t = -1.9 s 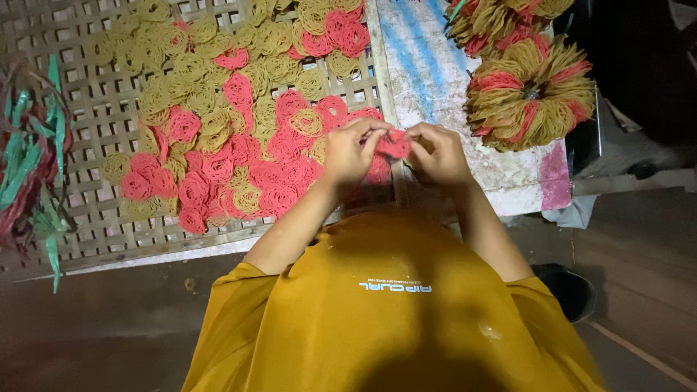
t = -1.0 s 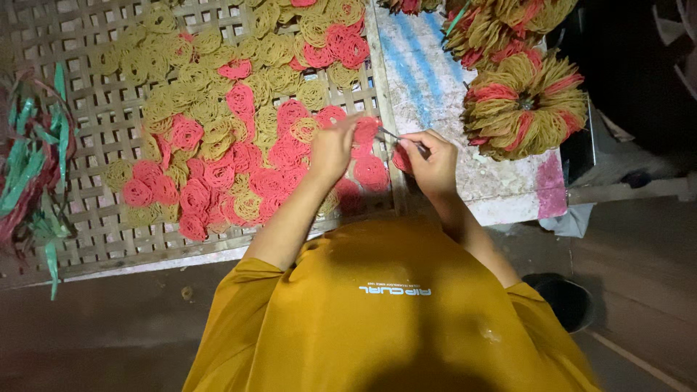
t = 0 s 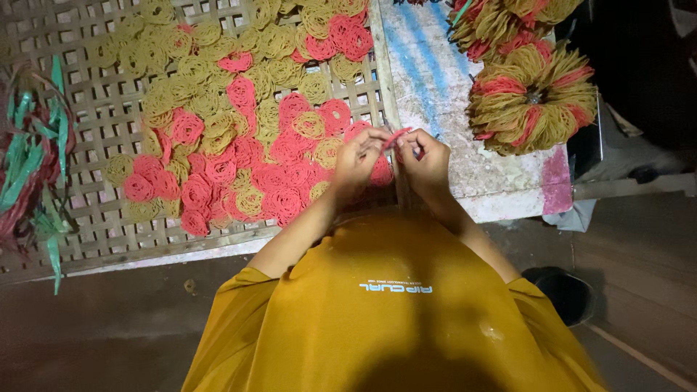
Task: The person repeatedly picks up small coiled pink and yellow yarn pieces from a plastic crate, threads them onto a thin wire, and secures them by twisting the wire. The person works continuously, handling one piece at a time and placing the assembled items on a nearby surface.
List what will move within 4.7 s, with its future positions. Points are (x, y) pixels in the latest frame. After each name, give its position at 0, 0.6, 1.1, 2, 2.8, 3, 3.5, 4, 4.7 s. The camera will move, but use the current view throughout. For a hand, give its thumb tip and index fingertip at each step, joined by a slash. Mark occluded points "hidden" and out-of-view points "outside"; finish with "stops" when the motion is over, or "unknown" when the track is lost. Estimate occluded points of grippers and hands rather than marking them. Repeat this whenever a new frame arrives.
thin wire with threaded coils: (396, 139) (402, 136) (401, 141) (393, 143) (381, 148) (383, 148) (392, 142) (407, 140) (393, 135)
pink yarn coil: (395, 138) (412, 151) hidden hidden hidden hidden hidden hidden hidden
yellow yarn coil: (309, 124) (309, 124) (309, 124) (309, 124) (356, 125) (364, 128) (379, 145) (414, 150) hidden
left hand: (381, 143)/(390, 137) (383, 125)/(385, 118) (397, 151)/(399, 132) (391, 145)/(392, 140) (347, 130)/(353, 113) (357, 137)/(365, 118) (364, 143)/(385, 134) (391, 132)/(400, 117) (336, 159)/(321, 130)
right hand: (401, 140)/(400, 143) (428, 152)/(423, 148) (403, 144)/(404, 141) (394, 153)/(401, 139) (385, 149)/(388, 148) (385, 148)/(387, 149) (396, 145)/(399, 136) (434, 150)/(430, 141) (396, 138)/(397, 135)

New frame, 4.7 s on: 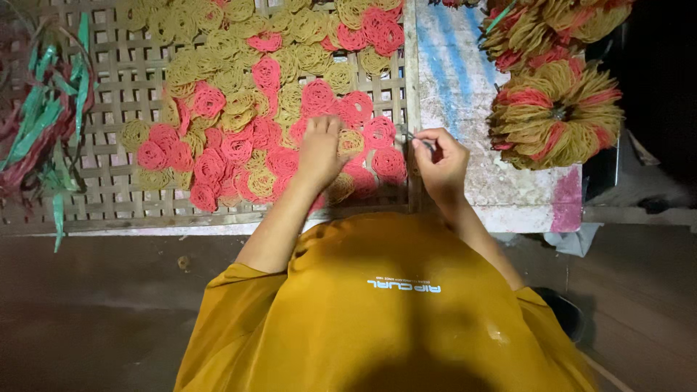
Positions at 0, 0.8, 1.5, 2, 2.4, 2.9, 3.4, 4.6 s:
thin wire with threaded coils: (414, 137) (406, 151) (414, 148) (424, 144) (421, 142) (412, 145) (407, 146) (411, 150)
yellow yarn coil: (350, 143) (386, 141) (412, 145) (417, 158) (413, 152) hidden hidden hidden
yellow yarn coil: (338, 77) (338, 77) (338, 77) (338, 77) (338, 77) (346, 72) (387, 129) (400, 137)
left hand: (351, 154)/(341, 124) (378, 140)/(388, 126) (401, 147)/(408, 141) (415, 136)/(423, 131) (336, 83)/(346, 55) (348, 90)/(349, 63) (370, 124)/(381, 119) (386, 150)/(394, 133)
right hand: (416, 141)/(417, 138) (402, 151)/(403, 151) (415, 150)/(410, 155) (439, 145)/(443, 128) (426, 139)/(426, 138) (411, 142)/(410, 144) (407, 149)/(405, 149) (407, 145)/(410, 146)

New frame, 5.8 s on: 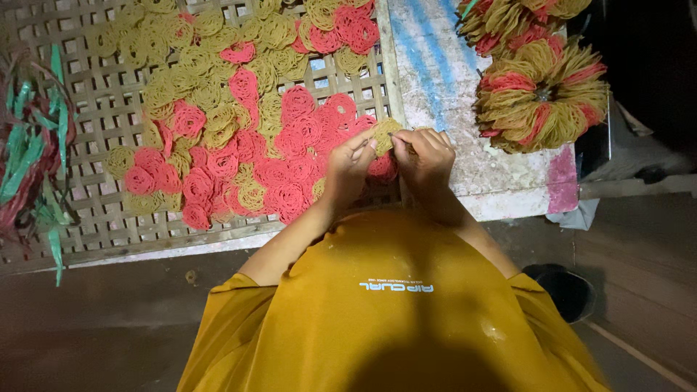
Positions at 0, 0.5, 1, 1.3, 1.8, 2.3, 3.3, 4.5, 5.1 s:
yellow yarn coil: (383, 135) (387, 137) (386, 139) (389, 141) (398, 148) (405, 149) hidden hidden hidden
yellow yarn coil: (269, 110) (269, 110) (269, 110) (269, 110) (269, 110) (269, 110) (272, 101) (374, 137) (377, 147)
left hand: (375, 145)/(381, 130) (378, 147)/(384, 132) (372, 147)/(387, 130) (382, 141)/(389, 137) (382, 141)/(383, 138) (393, 132)/(394, 128) (287, 102)/(283, 94) (364, 142)/(374, 128) (366, 134)/(372, 133)
right hand: (396, 138)/(400, 137) (396, 137)/(398, 138) (399, 141)/(398, 137) (397, 142)/(398, 137) (418, 153)/(409, 146) (422, 146)/(419, 130) (393, 143)/(394, 132) (388, 138)/(393, 138) (394, 145)/(393, 142)

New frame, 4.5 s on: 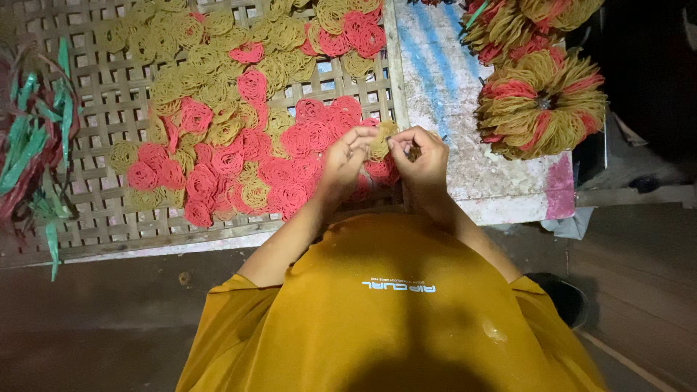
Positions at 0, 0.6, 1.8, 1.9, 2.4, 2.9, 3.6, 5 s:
yellow yarn coil: (381, 139) (384, 150) (399, 154) (398, 153) hidden hidden hidden hidden
yellow yarn coil: (298, 68) (298, 68) (278, 47) (282, 55) (367, 124) (376, 137) (380, 133) (382, 132)
left hand: (368, 146)/(379, 133) (371, 138)/(377, 138) (285, 52)/(283, 42) (276, 51)/(274, 45) (349, 131)/(350, 130) (362, 145)/(362, 125) (371, 146)/(372, 124) (379, 144)/(378, 124)
right hand: (393, 142)/(397, 143) (398, 149)/(397, 147) (405, 139)/(401, 129) (404, 140)/(400, 133) (390, 141)/(393, 138) (387, 144)/(389, 140) (387, 144)/(393, 145) (385, 145)/(387, 141)

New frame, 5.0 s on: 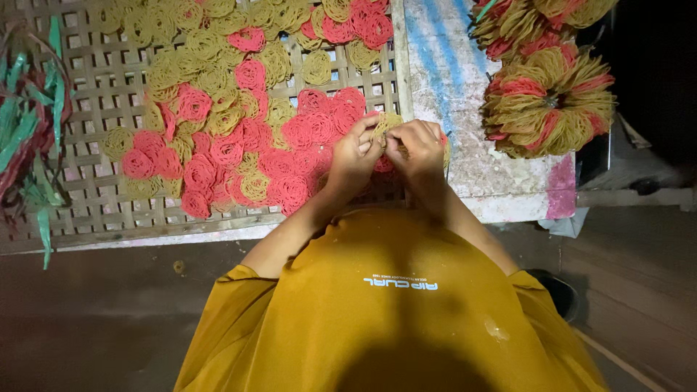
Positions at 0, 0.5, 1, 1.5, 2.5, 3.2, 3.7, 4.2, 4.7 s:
thin wire with threaded coils: (392, 139) (392, 139) (389, 137) (394, 143) (402, 127) (386, 129) (394, 130) (403, 125) (404, 123)
yellow yarn coil: (387, 126) (386, 136) (387, 143) (400, 152) (399, 139) hidden hidden hidden hidden
yellow yarn coil: (274, 63) (274, 63) (274, 63) (274, 63) (266, 54) (355, 108) (387, 134) (398, 141) (398, 139)
yellow yarn coil: (316, 68) (316, 68) (316, 68) (316, 68) (316, 68) (316, 68) (316, 68) (316, 68) (315, 49)
left hand: (382, 138)/(382, 117) (372, 143)/(385, 124) (379, 142)/(386, 135) (384, 143)/(387, 138) (275, 75)/(260, 48) (335, 103)/(352, 94) (378, 135)/(389, 122) (396, 116)/(400, 108) (323, 58)/(319, 54)
right hand: (389, 140)/(392, 135) (393, 142)/(392, 138) (394, 145)/(388, 134) (398, 144)/(398, 138) (409, 120)/(406, 117) (389, 131)/(389, 127) (394, 134)/(397, 118) (416, 127)/(413, 113) (408, 122)/(407, 115)

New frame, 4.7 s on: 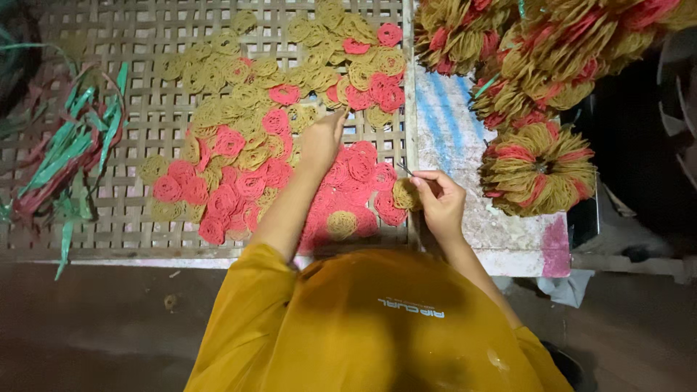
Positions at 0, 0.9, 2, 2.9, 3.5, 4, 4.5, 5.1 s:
thin wire with threaded coils: (412, 181) (408, 182) (404, 184) (404, 187) (412, 182) (400, 184) (391, 182) (390, 184)
yellow yarn coil: (340, 113) (401, 186) (397, 193) (409, 192) (402, 192) hidden hidden hidden
yellow yarn coil: (305, 117) (305, 117) (305, 117) (305, 117) (305, 117) (305, 127) (301, 130) (380, 175)
left hand: (344, 121)/(341, 118) (384, 171)/(400, 164) (385, 186)/(393, 170) (382, 178)/(382, 162) (324, 145)/(314, 128) (301, 126)/(305, 120) (305, 129)/(306, 125) (364, 172)/(378, 165)
right hand: (415, 180)/(414, 174) (406, 180)/(408, 178) (406, 186)/(405, 182) (422, 197)/(416, 189) (418, 182)/(418, 182) (405, 186)/(404, 179) (394, 184)/(394, 178) (389, 186)/(392, 183)

